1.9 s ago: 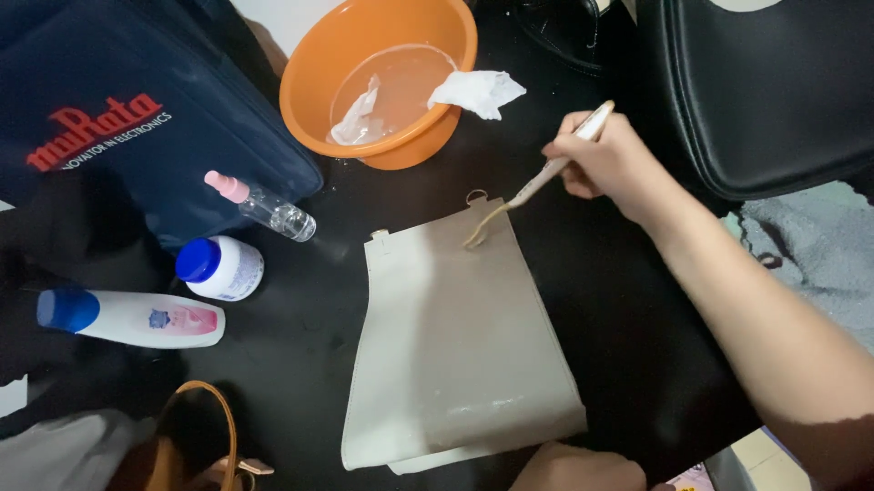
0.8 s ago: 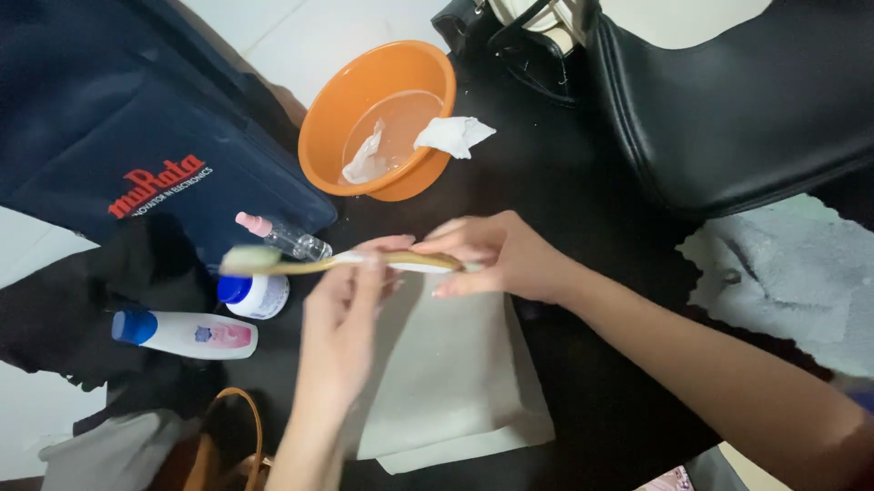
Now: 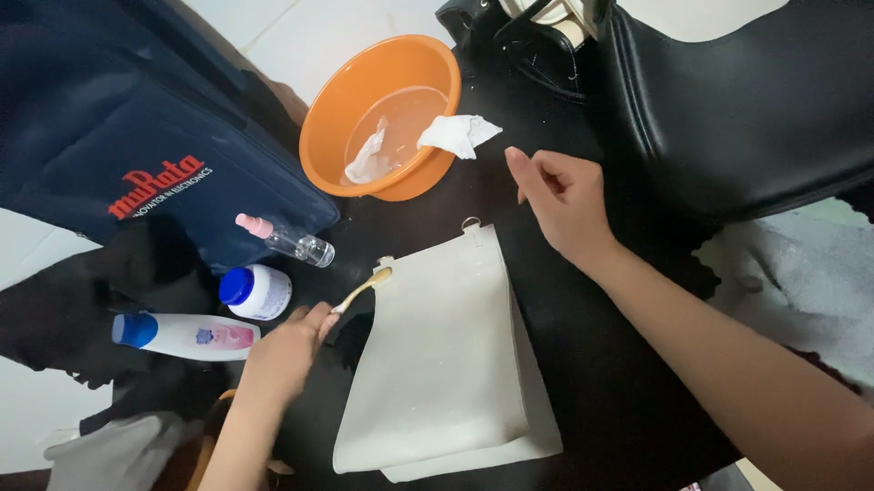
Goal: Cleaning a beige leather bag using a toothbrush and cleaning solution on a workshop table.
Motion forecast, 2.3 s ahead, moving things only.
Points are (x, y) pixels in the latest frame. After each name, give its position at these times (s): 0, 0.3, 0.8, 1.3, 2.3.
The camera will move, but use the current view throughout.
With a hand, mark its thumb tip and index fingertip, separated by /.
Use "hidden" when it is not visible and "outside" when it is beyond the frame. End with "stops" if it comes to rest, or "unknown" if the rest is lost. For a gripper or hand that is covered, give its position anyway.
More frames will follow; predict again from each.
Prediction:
white and yellow toothbrush: (332, 312) (324, 318) (335, 308) (335, 307) (338, 295)
left hand: (336, 320)/(331, 320) (326, 321)/(325, 324) (339, 312)/(338, 306) (338, 309)/(337, 306) (346, 298)/(346, 292)

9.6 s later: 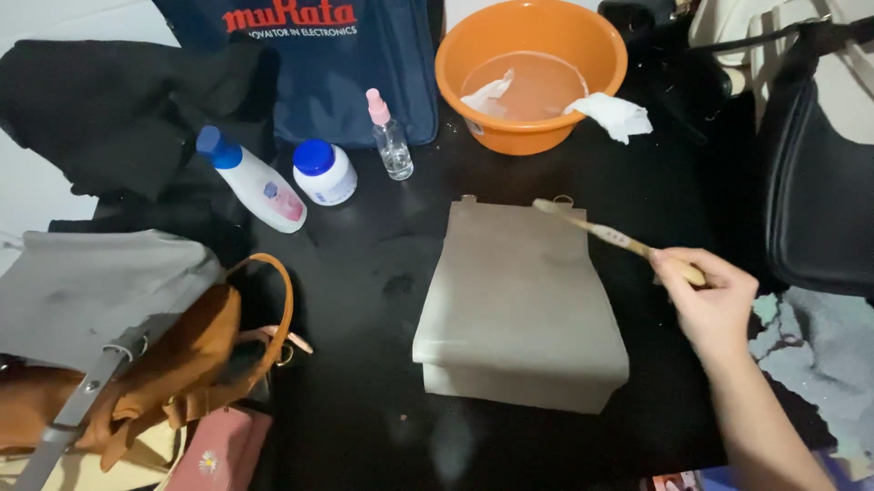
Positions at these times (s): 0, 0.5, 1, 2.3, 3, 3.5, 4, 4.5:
white and yellow toothbrush: (621, 241) (633, 250) (634, 255) (644, 270) (646, 246) (626, 285) (644, 250) (626, 252)
right hand: (655, 257)/(656, 256) (663, 278)/(670, 256) (669, 265)/(668, 253) (683, 256)/(669, 254) (676, 248)/(667, 243) (666, 264)/(654, 275) (671, 250)/(666, 249) (662, 252)/(652, 252)

